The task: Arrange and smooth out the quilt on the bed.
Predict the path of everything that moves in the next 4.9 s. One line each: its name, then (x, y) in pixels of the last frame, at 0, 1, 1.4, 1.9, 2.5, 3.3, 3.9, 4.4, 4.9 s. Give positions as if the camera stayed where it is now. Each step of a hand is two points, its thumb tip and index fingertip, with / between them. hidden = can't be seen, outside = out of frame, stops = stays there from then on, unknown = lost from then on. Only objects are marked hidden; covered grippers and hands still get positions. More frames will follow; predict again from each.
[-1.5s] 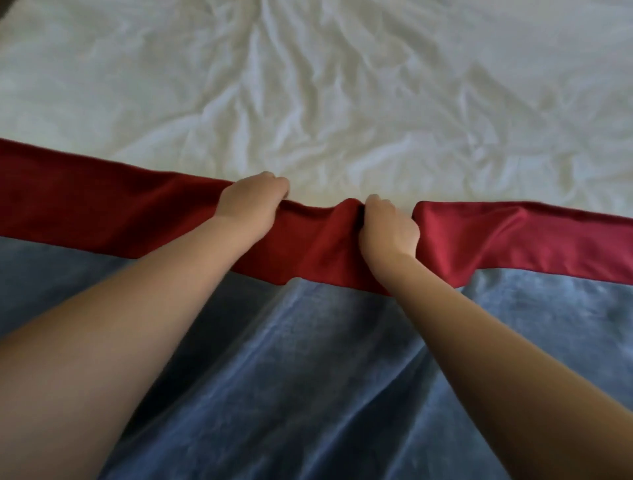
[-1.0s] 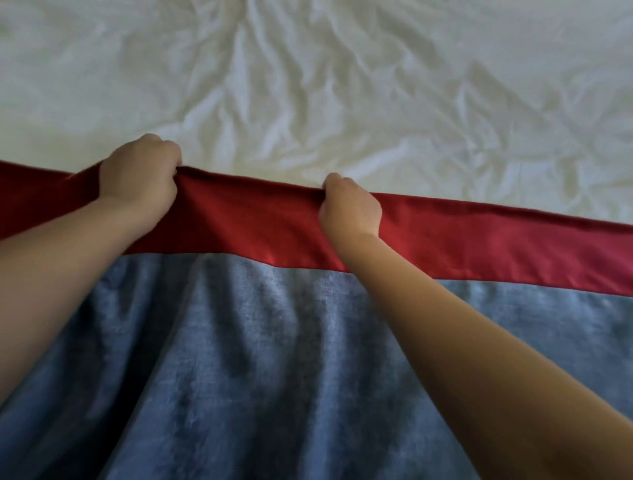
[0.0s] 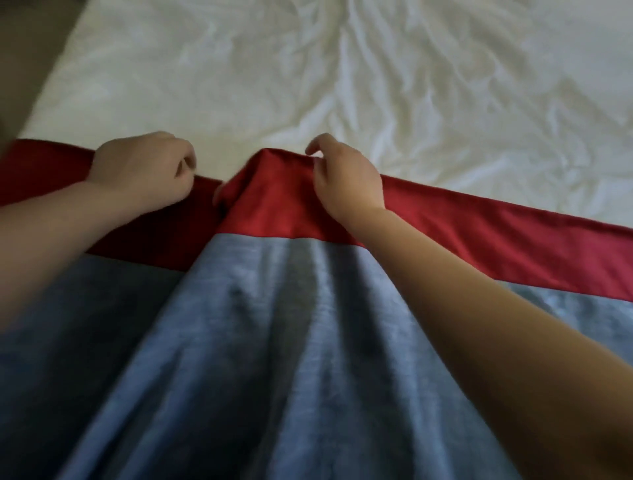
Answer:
blue-gray bed runner with red stripe: (425, 312) (321, 310) (307, 304) (318, 299) (334, 295) (401, 308) (427, 314) (467, 368) (467, 368)
left hand: (185, 166)/(193, 163) (35, 135)/(43, 130) (31, 101)/(48, 99) (43, 90)/(60, 81) (88, 98)/(109, 92) (286, 137)/(293, 138) (343, 160)/(349, 153) (318, 256)/(319, 242) outside
right hand: (320, 156)/(310, 146) (170, 145)/(162, 138) (176, 129)/(174, 127) (187, 121)/(190, 120) (232, 133)/(230, 119) (388, 180)/(389, 171) (465, 198)/(464, 190) (381, 270)/(373, 255) outside

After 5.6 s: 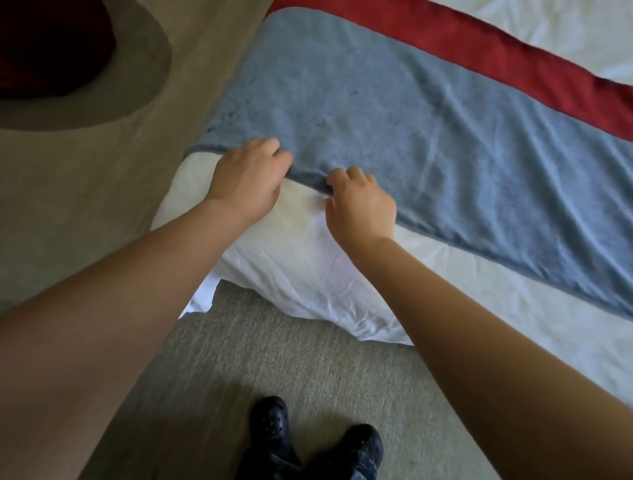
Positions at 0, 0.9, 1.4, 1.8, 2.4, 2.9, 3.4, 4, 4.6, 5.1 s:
blue-gray bed runner with red stripe: (549, 163) (542, 159) (598, 175) (628, 189) outside (626, 204) outside outside outside outside
left hand: (270, 171)/(277, 164) (209, 160)/(212, 157) (281, 183)/(284, 185) (320, 198)/(319, 195) (414, 240)/(402, 235) (569, 316)/(591, 319) (631, 342)/outside outside outside outside
right hand: (342, 197)/(335, 184) (334, 211)/(322, 202) (412, 243)/(411, 233) (438, 261)/(435, 249) (523, 294)/(521, 283) (629, 328)/(631, 322) outside outside outside outside

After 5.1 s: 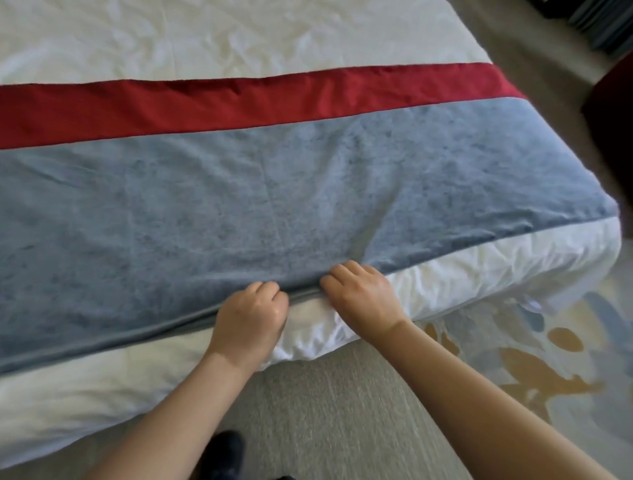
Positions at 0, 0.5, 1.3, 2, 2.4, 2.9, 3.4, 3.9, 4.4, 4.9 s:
blue-gray bed runner with red stripe: (69, 208) (202, 178) (390, 168) (395, 156) (209, 163) (141, 160) (132, 148) (136, 140) (200, 129) (291, 124)
left hand: (264, 322)/(270, 319) (397, 277)/(400, 278) (510, 255)/(522, 241) (566, 237)/(563, 225) (321, 120)/(325, 111) (159, 84)/(160, 83) (121, 84)/(124, 84) (123, 80)/(122, 82) (220, 81)/(222, 81) (292, 76)/(294, 78)
right hand: (345, 293)/(337, 292) (430, 270)/(434, 266) (561, 240)/(552, 227) (614, 224)/(584, 203) (419, 133)/(403, 131) (238, 84)/(237, 85) (238, 79)/(237, 82) (267, 81)/(266, 79) (318, 75)/(321, 76) (380, 71)/(381, 73)

